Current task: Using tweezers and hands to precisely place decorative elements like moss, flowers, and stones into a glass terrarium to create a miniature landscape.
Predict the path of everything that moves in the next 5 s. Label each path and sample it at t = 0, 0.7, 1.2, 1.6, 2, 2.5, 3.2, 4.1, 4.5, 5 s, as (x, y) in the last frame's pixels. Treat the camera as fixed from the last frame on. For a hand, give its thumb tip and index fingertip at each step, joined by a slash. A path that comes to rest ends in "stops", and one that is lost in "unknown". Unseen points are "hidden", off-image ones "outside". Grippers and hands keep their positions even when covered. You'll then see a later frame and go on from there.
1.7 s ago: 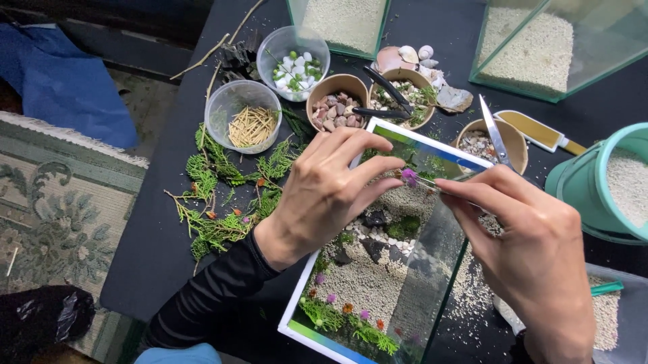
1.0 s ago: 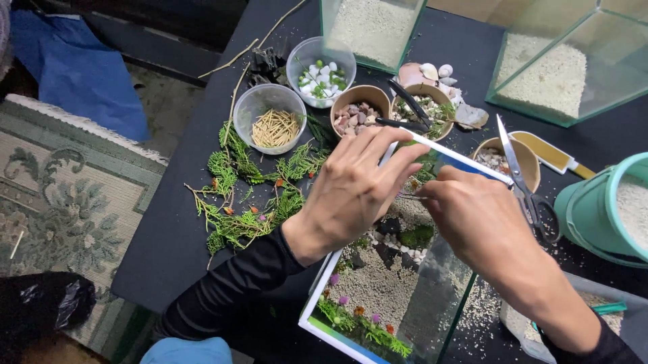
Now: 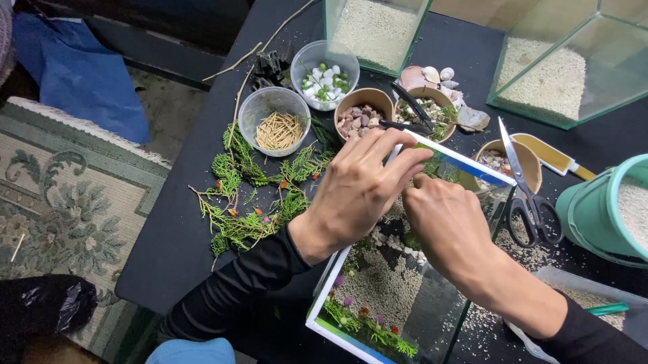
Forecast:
metal tweezers: hidden hidden hidden hidden hidden (421, 245) (398, 251) (397, 250) (402, 249) (561, 243)
small orange flower: (233, 212) (233, 212) (233, 212) (233, 212) (233, 212) (233, 212) hidden (256, 210) (259, 208) (261, 207)
left hand: (416, 169)/(424, 148) (414, 171)/(423, 149) (418, 168)/(425, 148) (420, 165)/(426, 149) (422, 167)/(423, 140) (262, 163)/(259, 144) (258, 271)/(254, 262) (249, 217)/(252, 204) (252, 210)/(249, 206) (255, 211)/(256, 203)
right hand: (426, 202)/(425, 204) (435, 194)/(413, 185) (429, 193)/(412, 188) (433, 194)/(414, 189) (446, 220)/(434, 212) (436, 264)/(428, 240) (418, 270)/(404, 249) (417, 270)/(404, 249) (418, 269)/(410, 247) (564, 261)/(580, 226)

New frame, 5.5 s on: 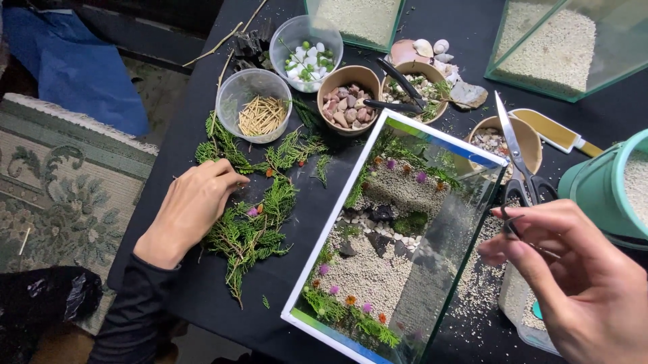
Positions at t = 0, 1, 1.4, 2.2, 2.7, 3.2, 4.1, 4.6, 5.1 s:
white-rimmed glass terrarium: (393, 241) (390, 241) (392, 242) (391, 233) (398, 231) (400, 226) stops
metal tweezers: (509, 226) (467, 142) (474, 151) (527, 193) (539, 223) (541, 234) (554, 265) (466, 258) (401, 233)
small orange flower: hidden hidden hidden hidden hidden (256, 179) (258, 165) (354, 211) (367, 214)
left hand: (239, 190)/(242, 179) (235, 185)/(255, 172) (226, 188)/(249, 170) (240, 188)/(253, 173) (249, 190)/(251, 179) (250, 186)/(247, 178) (253, 170)/(249, 160) (351, 206)/(350, 199) (376, 220)/(380, 206)
right hand: (515, 243)/(505, 217) (435, 146)/(480, 146) (440, 144)/(492, 154) (492, 177)/(533, 204) (507, 200)/(539, 237) (512, 214)/(536, 253) (512, 246)/(546, 273) (460, 268)/(438, 230) (398, 232)/(382, 219)

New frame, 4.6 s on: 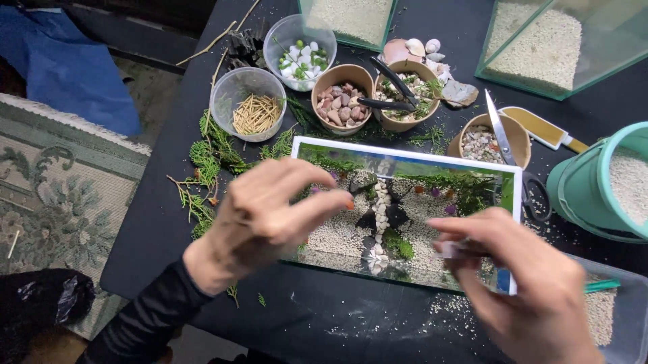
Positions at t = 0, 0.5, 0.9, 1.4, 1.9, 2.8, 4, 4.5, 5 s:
metal tweezers: (458, 249) (395, 226) (395, 214) (501, 204) (536, 209) (529, 207) (452, 193) (449, 195) (438, 186)
small orange flower: (349, 205) (362, 208) (372, 209) (300, 169) (258, 188) (263, 169) stops
left hand: (346, 200)/(345, 193) (371, 214)/(374, 199) (368, 208)/(362, 199) (300, 170)/(294, 162) (249, 194)/(251, 180) (274, 113)/(247, 117) (271, 96)/(264, 82) (273, 100)/(254, 111) (270, 85)/(265, 86)
right hand: (453, 259)/(430, 222) (392, 225)/(377, 212) (388, 224)/(382, 200) (490, 210)/(490, 184) (526, 217)/(524, 184) (514, 215)/(512, 182) (441, 205)/(429, 177) (441, 211)/(430, 181) (434, 202)/(424, 177)

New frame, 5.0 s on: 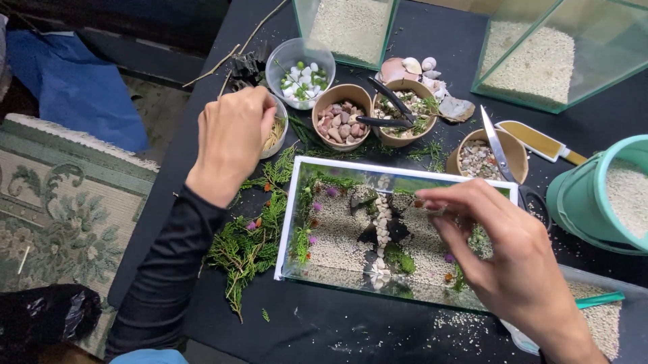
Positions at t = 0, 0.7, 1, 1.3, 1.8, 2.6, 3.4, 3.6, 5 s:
metal tweezers: (435, 207) (385, 183) (385, 193) (389, 196) (401, 194) (389, 198) hidden hidden hidden
left hand: (273, 108)/(268, 110) (360, 185)/(351, 180) (359, 193)/(366, 186) (372, 207)/(357, 182) (364, 199)/(361, 186) (359, 199)/(364, 189) (341, 173)/(347, 152) (339, 172)/(344, 152) (345, 172)/(349, 154)
right hand: (432, 223)/(421, 198) (372, 198)/(373, 183) (378, 206)/(379, 196) (377, 212)/(386, 191) (413, 215)/(388, 175) (414, 220)/(397, 200) (395, 218)/(374, 211) (378, 212)/(369, 209) (372, 208)/(366, 210)

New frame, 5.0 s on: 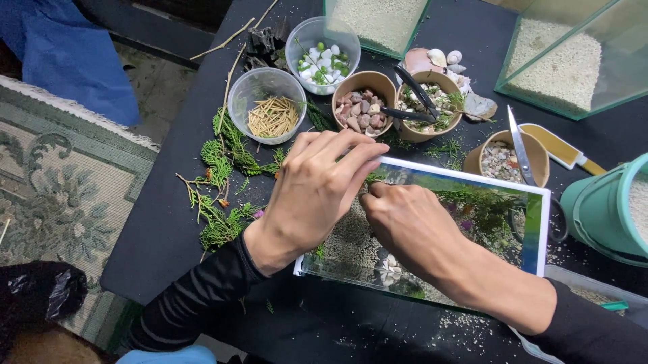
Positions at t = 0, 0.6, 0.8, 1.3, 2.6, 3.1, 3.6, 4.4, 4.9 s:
metal tweezers: hidden hidden hidden hidden hidden (427, 237) (426, 241) (424, 238) (439, 217)
left hand: (376, 164)/(383, 146) (374, 165)/(383, 146) (375, 166)/(384, 147) (377, 168)/(385, 149) (380, 167)/(385, 144) (279, 95)/(277, 81) (258, 113)/(251, 117) (275, 104)/(276, 80) (383, 184)/(391, 170)
right hand: (389, 202)/(382, 204) (390, 200)/(379, 200) (384, 201)/(379, 202) (370, 205)/(376, 205) (385, 205)/(377, 205) (428, 261)/(422, 229) (429, 264)/(427, 230) (431, 264)/(425, 228) (442, 235)/(435, 207)

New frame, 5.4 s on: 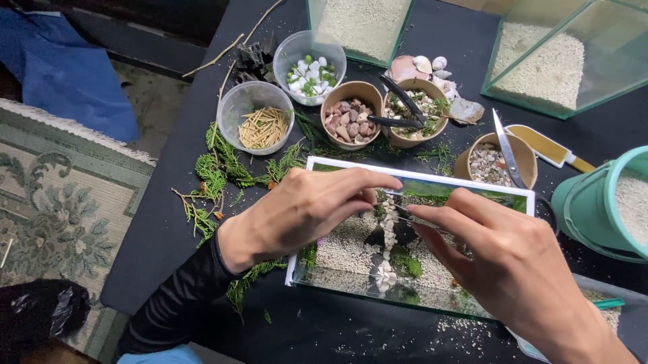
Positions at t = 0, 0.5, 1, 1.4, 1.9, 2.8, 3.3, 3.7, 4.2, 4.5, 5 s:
metal tweezers: (415, 218) (387, 210) hidden hidden hidden hidden hidden hidden hidden hidden (375, 213)
thin wooden stick: (389, 204) (371, 207) hidden hidden hidden hidden hidden hidden hidden hidden (357, 207)
left hand: (369, 210)/(396, 177) (363, 195)/(372, 166) (348, 182)/(364, 159) (346, 180)/(364, 159) (350, 181)/(365, 159) (350, 181)/(365, 158) (350, 179)/(364, 158) (351, 180)/(363, 159) (350, 179)/(364, 158) (350, 178)/(364, 159) (359, 192)/(347, 174)
right hand: (420, 228)/(408, 209) (400, 227)/(392, 214) (398, 213)/(379, 208) (395, 221)/(376, 209) (375, 222)/(382, 216) (390, 227)/(395, 220) (372, 221)/(375, 216) (372, 219)/(378, 215) (372, 221)/(371, 213) (373, 218)/(377, 216) (392, 229)/(377, 217)

